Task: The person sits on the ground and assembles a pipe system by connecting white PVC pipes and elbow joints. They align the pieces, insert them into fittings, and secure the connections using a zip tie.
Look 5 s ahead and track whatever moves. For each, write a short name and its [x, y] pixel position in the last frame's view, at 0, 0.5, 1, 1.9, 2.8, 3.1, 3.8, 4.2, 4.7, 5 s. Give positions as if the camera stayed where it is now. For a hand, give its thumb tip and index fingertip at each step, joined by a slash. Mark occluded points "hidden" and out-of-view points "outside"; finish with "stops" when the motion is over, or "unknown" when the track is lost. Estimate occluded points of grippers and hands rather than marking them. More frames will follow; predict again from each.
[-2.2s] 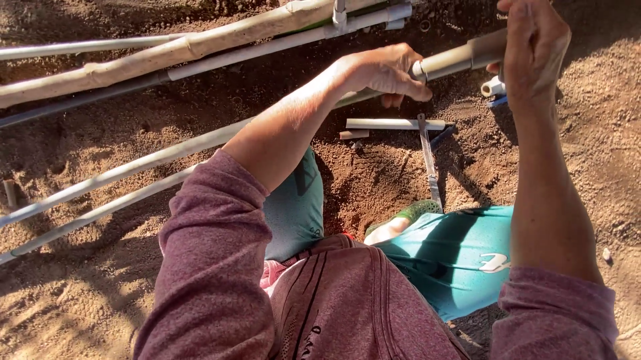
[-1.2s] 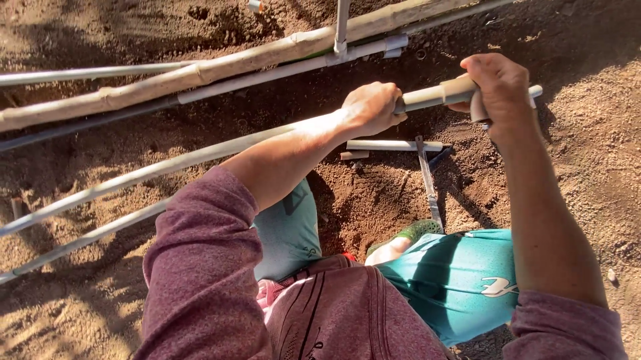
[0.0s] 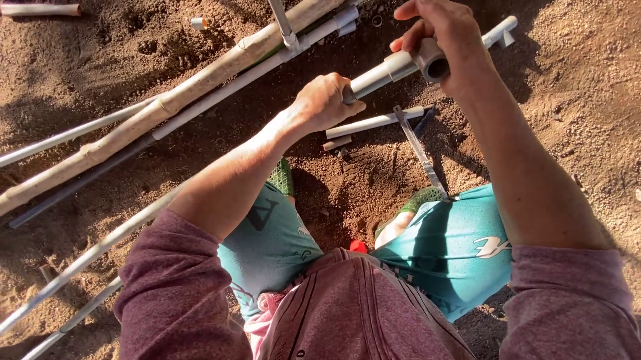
long white PVC pipe: [155, 208] [147, 210] [125, 237] [138, 220] [146, 211] [150, 203] [150, 202] [154, 201] [153, 206] [147, 217]
grey PVC elbow fitting: [423, 58] [428, 57] [422, 46] [423, 42] [420, 34] [415, 31] [402, 34] [407, 40] [413, 43] [418, 49]
left hand: [363, 107]/[348, 107] [363, 103]/[347, 104] [366, 112]/[357, 109] [377, 95]/[369, 76] [374, 83]/[352, 80] [372, 79]/[352, 71] [365, 78]/[344, 78] [368, 86]/[347, 80] [370, 93]/[352, 88] [377, 105]/[357, 100]
right hand: [414, 7]/[399, 14] outside/[406, 7] [438, 33]/[415, 25] [434, 13]/[422, 6] [419, 44]/[422, 8] [414, 32]/[416, 7] [423, 66]/[403, 6] [414, 74]/[409, 22] [428, 75]/[412, 25] [418, 44]/[422, 44]

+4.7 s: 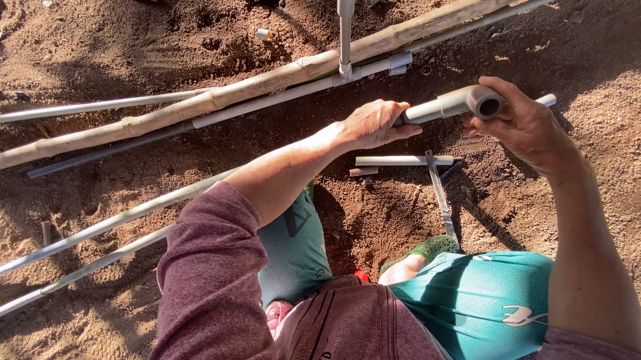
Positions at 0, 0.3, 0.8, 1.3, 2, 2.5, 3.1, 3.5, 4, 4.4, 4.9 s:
long white PVC pipe: [190, 190] [183, 199] [177, 200] [177, 198] [180, 196] [185, 191] [188, 196] [180, 202] [187, 195] [178, 201] [176, 196]
grey PVC elbow fitting: [473, 100] [474, 106] [469, 97] [467, 86] [465, 101] [466, 97] [477, 103] [475, 98] [467, 88] [466, 98] [462, 95]
left hand: [420, 134]/[401, 126] [424, 146]/[403, 138] [423, 138]/[402, 130] [421, 131]/[399, 126] [420, 138]/[396, 130] [417, 131]/[394, 123] [419, 138]/[399, 138] [422, 145]/[406, 142] [420, 134]/[398, 129] [415, 130]/[395, 131] [416, 131]/[394, 125]
right hand: [480, 131]/[476, 84] [477, 101]/[477, 102] [475, 87]/[468, 86] [456, 104]/[461, 76] [459, 102]/[478, 77] [490, 105]/[468, 81] [482, 136]/[476, 82] [479, 99]/[473, 100] [492, 76]/[492, 50] [468, 113]/[477, 85] [470, 87]/[463, 83]

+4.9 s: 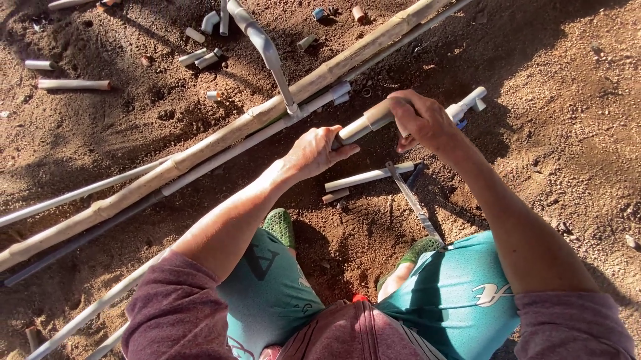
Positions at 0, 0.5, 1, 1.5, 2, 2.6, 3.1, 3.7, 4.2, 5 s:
long white PVC pipe: [145, 268] [146, 270] [137, 281] [146, 275] [154, 269] [148, 270] [134, 286] [276, 188] [277, 200] [146, 273]
grey PVC elbow fitting: [388, 111] [388, 106] [392, 112] [391, 106] [388, 97] [380, 106] [377, 109] [379, 92] [391, 105] [374, 120]
left hand: [359, 150]/[340, 149] [350, 150]/[335, 148] [356, 160]/[346, 155] [358, 155]/[348, 150] [351, 155]/[343, 150] [361, 148]/[338, 138] [354, 137]/[338, 134] [343, 137]/[330, 147] [353, 146]/[343, 159] [359, 149]/[341, 142]
right hand: [389, 103]/[387, 100] [402, 137]/[391, 85] [388, 103]/[404, 106] [383, 101]/[395, 111] [375, 111]/[372, 114] [366, 114]/[365, 119] [365, 119]/[360, 122] [373, 100]/[396, 73] [389, 124]/[390, 85] [375, 149]/[362, 108]

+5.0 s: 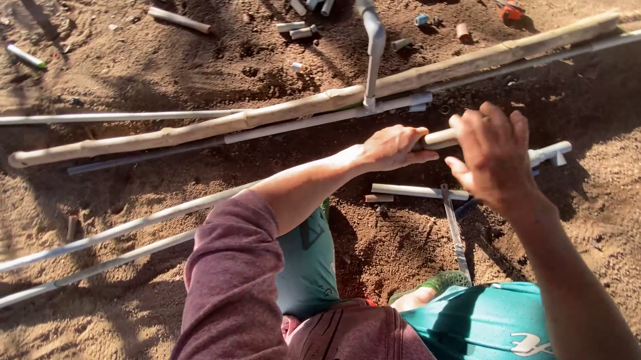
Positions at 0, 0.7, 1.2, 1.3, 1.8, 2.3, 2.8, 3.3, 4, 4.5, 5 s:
long white PVC pipe: [205, 201] [194, 207] [168, 220] [162, 216] [121, 234] [112, 235] [124, 235] [139, 231] [137, 227] [129, 229] [186, 218]
grey PVC elbow fitting: [464, 134] [493, 133] [499, 139] [493, 142] [448, 165] [391, 174] [382, 200] [363, 201] [369, 205] [371, 204] [374, 201]
left hand: [437, 158]/[419, 146] [417, 153]/[413, 144] [381, 162]/[378, 166] [378, 157]/[370, 164] [336, 181]/[341, 183] [309, 188]/[312, 184] [315, 206]/[318, 210] [329, 209]/[328, 209] [325, 204]/[326, 207] [327, 204]/[329, 205] [330, 203]/[331, 205]
right hand: [452, 163]/[457, 119] [437, 130]/[442, 141] [441, 135]/[446, 144] [436, 138]/[442, 146] [389, 163]/[401, 162] [361, 182]/[353, 175] [351, 212]/[356, 206] [353, 216]/[356, 205] [343, 210]/[351, 200] [360, 183]/[359, 189] [369, 177]/[370, 185]

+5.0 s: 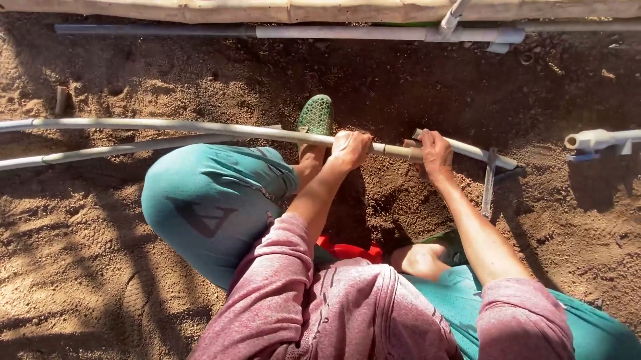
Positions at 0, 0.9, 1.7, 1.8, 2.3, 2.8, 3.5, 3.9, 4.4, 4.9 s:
long white PVC pipe: [200, 127] [166, 128] [219, 126] [215, 126] [233, 126] [242, 126] [213, 125] [205, 126] [209, 124] [186, 122]
grey PVC elbow fitting: [418, 156] [413, 159] [410, 146] [407, 148] [407, 148] [422, 151] [405, 151] [392, 152] [391, 151] [410, 147]
left hand: [363, 146]/[364, 149] [384, 162]/[370, 151] [384, 152]/[373, 141] stops
right hand: [422, 127]/[417, 137] [423, 134]/[414, 145] [419, 124]/[413, 130] [417, 124]/[411, 131] [415, 131]/[408, 139] [414, 142]/[409, 140] [390, 150]/[399, 141] [386, 153]/[393, 148] [383, 154]/[392, 149] [402, 136]/[399, 133]

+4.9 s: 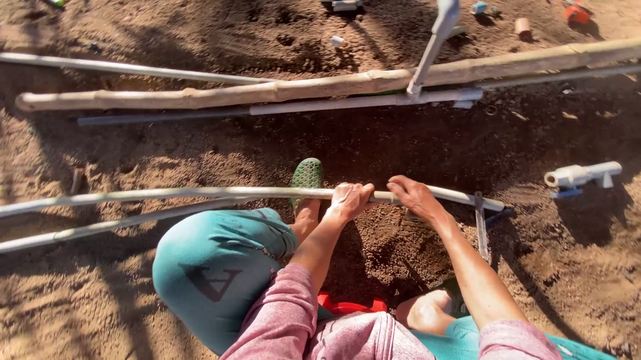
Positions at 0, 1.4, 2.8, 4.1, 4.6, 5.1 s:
long white PVC pipe: [190, 192] [164, 192] [153, 196] [156, 198] [151, 193] [152, 195]
grey PVC elbow fitting: [398, 197] [409, 197] [412, 193] stops
left hand: [374, 205]/[367, 194] [381, 200]/[369, 193] [383, 197]/[372, 186] [377, 196]/[372, 191] stops
right hand: [388, 188]/[386, 185] [416, 219]/[409, 190] [425, 208]/[416, 191] [398, 184]/[408, 178] [401, 181]/[409, 186] [401, 189]/[403, 185]

